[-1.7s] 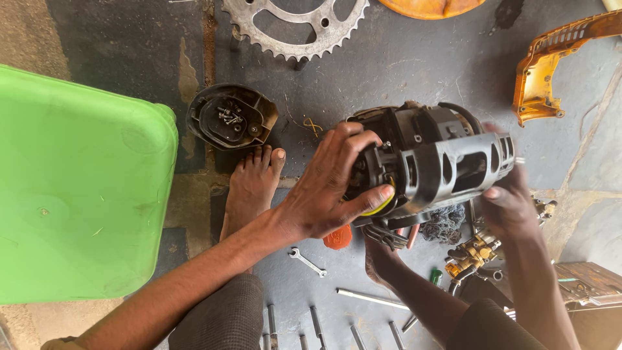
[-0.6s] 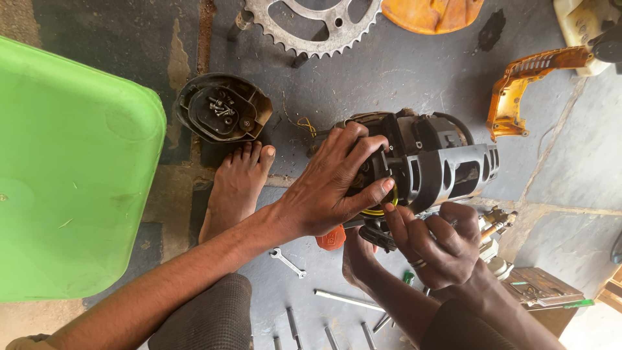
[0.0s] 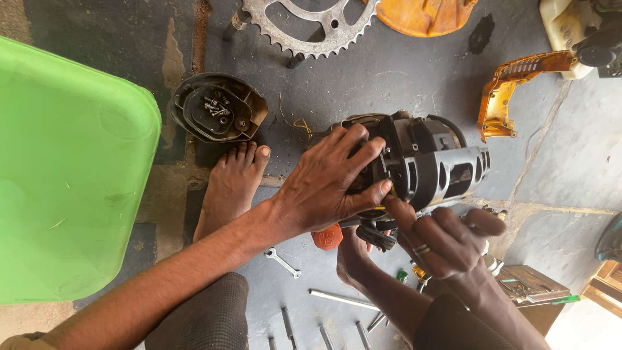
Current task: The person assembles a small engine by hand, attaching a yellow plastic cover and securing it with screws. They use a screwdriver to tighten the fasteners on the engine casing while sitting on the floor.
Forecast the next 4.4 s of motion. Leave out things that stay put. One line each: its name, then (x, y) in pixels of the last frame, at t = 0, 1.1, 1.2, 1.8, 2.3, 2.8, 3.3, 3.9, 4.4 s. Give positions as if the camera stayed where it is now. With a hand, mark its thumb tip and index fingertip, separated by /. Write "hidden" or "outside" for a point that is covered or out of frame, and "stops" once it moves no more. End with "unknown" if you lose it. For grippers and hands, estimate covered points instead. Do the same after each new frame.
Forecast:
small black engine with fuel tank: (408, 170) (417, 180) (423, 181) (441, 186) (416, 173) (431, 180) (424, 211) stops
yellow plastic engine cover: (503, 89) (503, 89) (503, 89) (503, 89) (503, 89) (503, 89) (503, 89) (518, 167) (495, 198)
left hand: (392, 192)/(380, 144) (400, 210)/(391, 163) (405, 214)/(390, 161) (446, 210)/(403, 153) (432, 220)/(410, 146) (457, 235)/(458, 157) (560, 282)/(599, 205) (541, 320)/(560, 274) (615, 301)/outside
right hand: (398, 216)/(392, 202) (462, 208)/(512, 153) (489, 210)/(510, 144) (498, 224)/(490, 163) (467, 230)/(489, 172) (529, 219)/(504, 181) (523, 151)/(550, 138) outside outside

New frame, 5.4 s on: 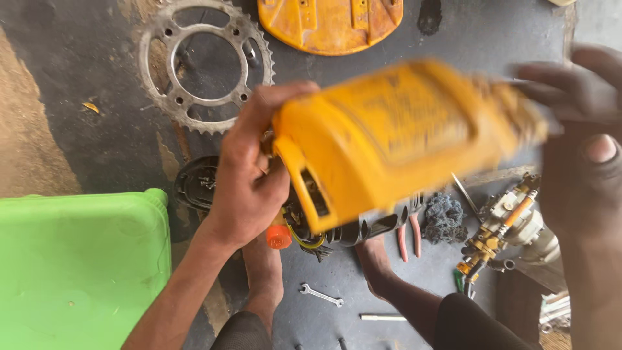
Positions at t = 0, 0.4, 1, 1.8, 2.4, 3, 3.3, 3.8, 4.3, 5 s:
yellow plastic engine cover: (398, 136) (390, 168) (366, 156) (361, 159) (360, 159) (360, 170) (364, 170) (369, 166) (371, 167) (367, 171)
left hand: (295, 146)/(310, 101) (346, 158)/(362, 112) (314, 157)/(342, 107) (315, 162)/(338, 119) (319, 150)/(343, 115) (331, 155)/(361, 115) (325, 148)/(353, 107) (309, 129)/(334, 81) (320, 126)/(345, 83) (323, 136)/(345, 96)
right hand: (572, 149)/(547, 76) (497, 181)/(442, 98) (434, 143)/(403, 99) (414, 156)/(380, 107) (419, 168)/(378, 100) (431, 166)/(393, 105) (422, 157)/(386, 98) (409, 141)/(369, 83) (421, 148)/(376, 82) (420, 147)/(375, 89)

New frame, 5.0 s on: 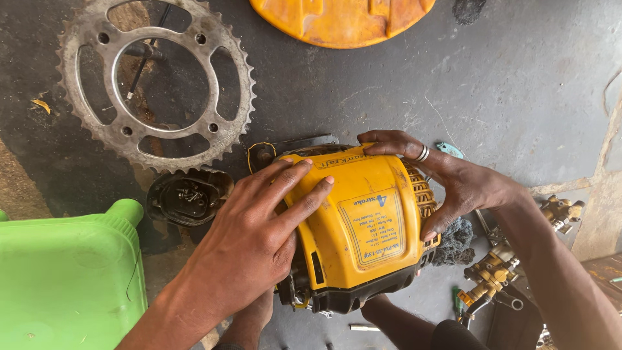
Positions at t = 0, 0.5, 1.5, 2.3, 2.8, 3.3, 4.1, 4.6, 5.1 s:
yellow plastic engine cover: (362, 219) (365, 219) (366, 215) (358, 236) (355, 250) (357, 247) (345, 241) (337, 241) (327, 242)
left hand: (292, 232)/(325, 184) (295, 231)/(330, 185) (379, 322)/(365, 197) (368, 334)/(366, 225) outside/(363, 244) (362, 346)/(363, 244) (354, 345)/(351, 241) (348, 346)/(347, 239) (337, 341)/(331, 234)
right hand: (427, 248)/(373, 155) (424, 239)/(375, 155) (431, 247)/(381, 165) (384, 319)/(392, 214) (384, 330)/(392, 234) (335, 199)/(322, 167) (318, 212)/(311, 174) (320, 193)/(309, 176) (312, 201)/(304, 182)

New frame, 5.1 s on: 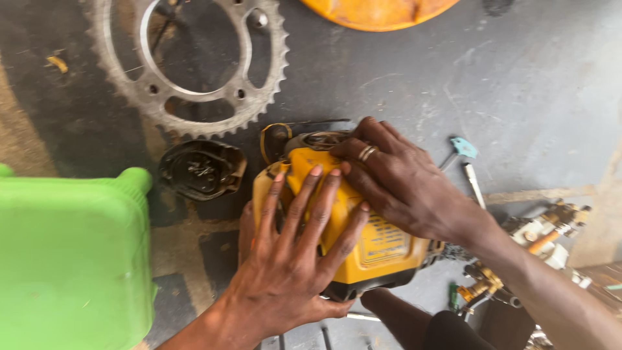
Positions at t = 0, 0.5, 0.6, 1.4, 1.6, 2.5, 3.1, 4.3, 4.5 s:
small black engine with fuel tank: (355, 287) (355, 287) (355, 287) (373, 271) (372, 263) (315, 177) (362, 257) (446, 179) (456, 180)
yellow plastic engine cover: (355, 214) (377, 224) (380, 229) (400, 227) (409, 219) (407, 216) (391, 238) (575, 181) (603, 187)
left hand: (355, 313)/(363, 205) (379, 327)/(380, 218) (381, 327)/(382, 224) (389, 328)/(406, 222) (374, 319)/(420, 207) (367, 326)/(465, 208) (342, 325)/(405, 210) (415, 248)/(361, 174) (418, 224)/(381, 131)
right hand: (345, 171)/(334, 154) (539, 218)/(495, 168) (498, 217)/(484, 161) (448, 189)/(408, 163) (465, 184)/(418, 162) (387, 286)/(434, 180) (385, 321)/(440, 240) (498, 277)/(545, 176) (519, 262)/(529, 182)

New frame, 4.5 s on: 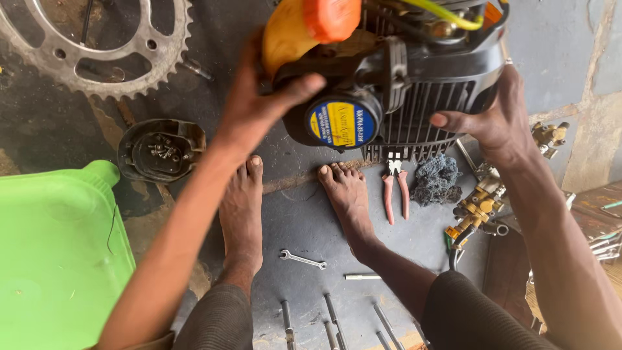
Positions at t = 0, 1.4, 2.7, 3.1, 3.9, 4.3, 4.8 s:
small black engine with fuel tank: (384, 73) (315, 108) (316, 113) stops
yellow plastic engine cover: (494, 14) hidden hidden hidden hidden (394, 128) (394, 128)
small metal screw: hidden hidden hidden (167, 161) (306, 196) (311, 193) (315, 191)
left hand: (314, 89)/(284, 24) (273, 101)/(220, 68) (152, 156)/(149, 141) (166, 174)/(162, 163) (303, 208)/(309, 199) (307, 204)/(314, 195) (310, 202)/(317, 193)
right hand: (438, 124)/(452, 56) (383, 126)/(365, 117) (390, 106)/(368, 91) (415, 128)/(399, 109) (394, 203)/(413, 156) (402, 211)/(419, 165) (405, 210)/(423, 166)

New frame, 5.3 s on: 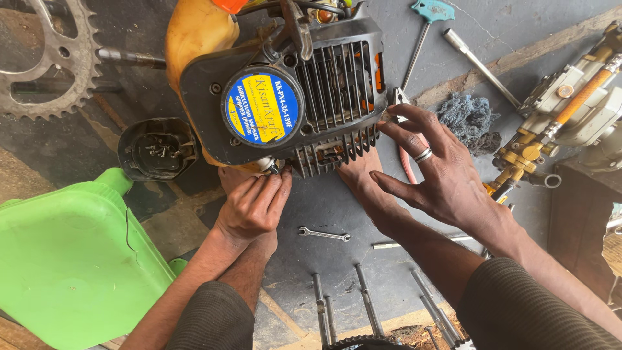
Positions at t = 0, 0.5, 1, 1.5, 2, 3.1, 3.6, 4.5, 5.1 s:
small metal screw: hidden hidden hidden hidden hidden (352, 126) (414, 118) (410, 75) (396, 71)
small metal screw: hidden hidden hidden hidden hidden (309, 128) (265, 149) (228, 192) hidden
left hand: (280, 181)/(285, 171) (271, 182)/(280, 165) (131, 172)/(125, 163) (133, 168)/(123, 158) (129, 173)/(121, 165) (303, 145)/(308, 127) (252, 162)/(250, 143) (289, 130)/(268, 122) (277, 126)/(257, 117)
right hand: (377, 177)/(381, 124) (366, 173)/(365, 122) (353, 162)/(352, 132) (313, 167)/(297, 135) (332, 164)/(322, 134) (366, 137)/(362, 120) (422, 126)/(419, 115) (419, 85)/(416, 75) (404, 77)/(403, 65)

